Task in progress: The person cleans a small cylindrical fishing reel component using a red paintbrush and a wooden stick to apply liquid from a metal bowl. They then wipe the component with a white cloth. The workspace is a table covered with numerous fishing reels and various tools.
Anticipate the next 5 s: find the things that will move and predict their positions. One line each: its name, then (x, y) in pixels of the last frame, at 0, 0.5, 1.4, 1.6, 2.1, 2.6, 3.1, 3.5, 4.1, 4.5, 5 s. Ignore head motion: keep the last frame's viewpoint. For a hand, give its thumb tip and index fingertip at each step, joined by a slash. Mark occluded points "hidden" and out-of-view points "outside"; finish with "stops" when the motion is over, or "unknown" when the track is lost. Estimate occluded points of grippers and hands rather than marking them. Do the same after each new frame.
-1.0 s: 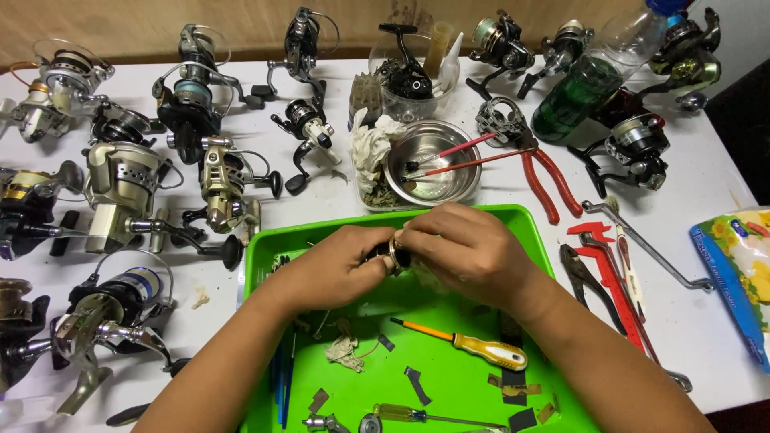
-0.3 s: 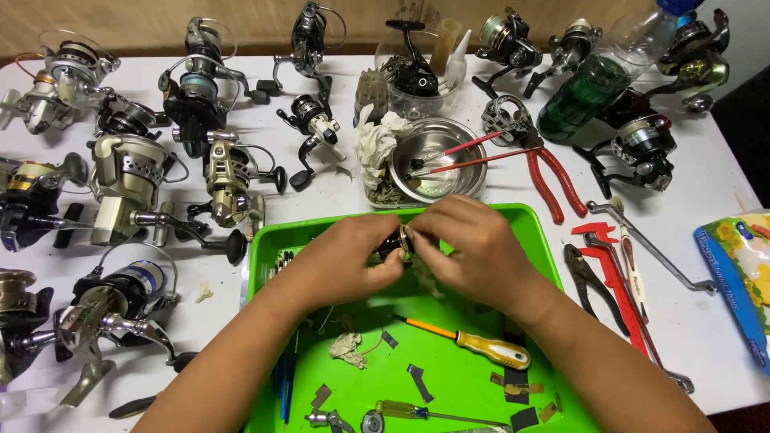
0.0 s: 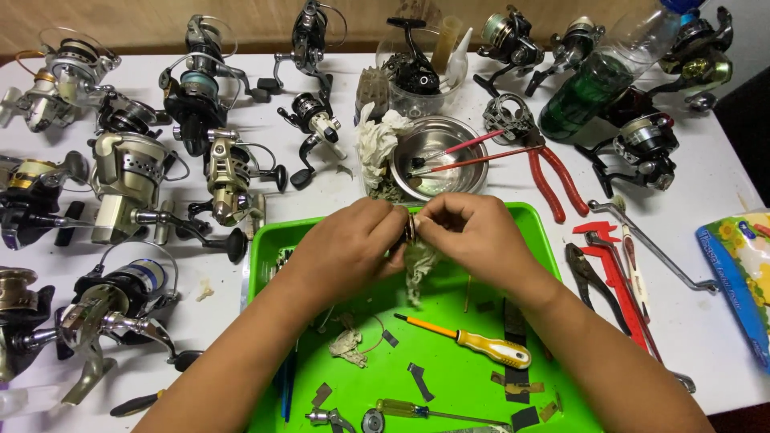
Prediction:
small black and gold reel spool: (405, 232) (406, 220) (408, 225) (411, 221) (415, 228) (412, 229) (410, 219) (393, 199) (399, 206) stops
small stained white wiping cloth: (419, 265) (438, 249) (428, 256) (435, 252) (435, 252) (432, 257) (432, 242) (423, 237) (440, 248) (431, 242) (426, 248)
left hand: (406, 244)/(400, 221) (392, 212)/(416, 197) (400, 220)/(412, 216) (408, 238)/(411, 198) (403, 233)/(412, 210) (408, 240)/(416, 220) (404, 235)/(404, 205) (398, 225)/(379, 184) (397, 229)/(398, 181) stops
right hand: (418, 224)/(419, 227) (425, 220)/(420, 212) (426, 220)/(419, 210) (433, 218)/(426, 208) (432, 220)/(423, 208) (429, 224)/(421, 213) (429, 214)/(418, 196) (434, 199)/(430, 185) (426, 209)/(426, 201) stops

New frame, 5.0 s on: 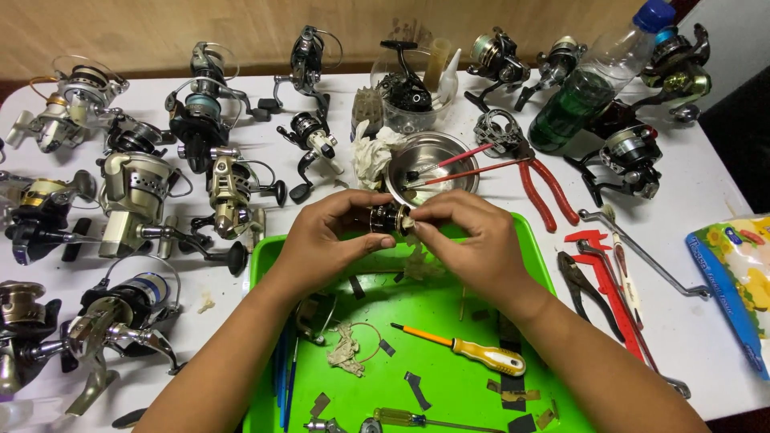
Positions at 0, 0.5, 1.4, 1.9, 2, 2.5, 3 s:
small stained white wiping cloth: (419, 256) (412, 257) (406, 234) (406, 252) (405, 251) (420, 256) (422, 239)
left hand: (391, 241)/(386, 194) (396, 243)/(399, 210) (388, 226)/(394, 208) (395, 238)/(385, 193) stops
right hand: (417, 225)/(413, 216) (415, 229)/(410, 225) (406, 227)/(401, 210) (402, 232)/(400, 214) (400, 234)/(402, 216) (409, 230)/(414, 212) (409, 223)/(411, 208)

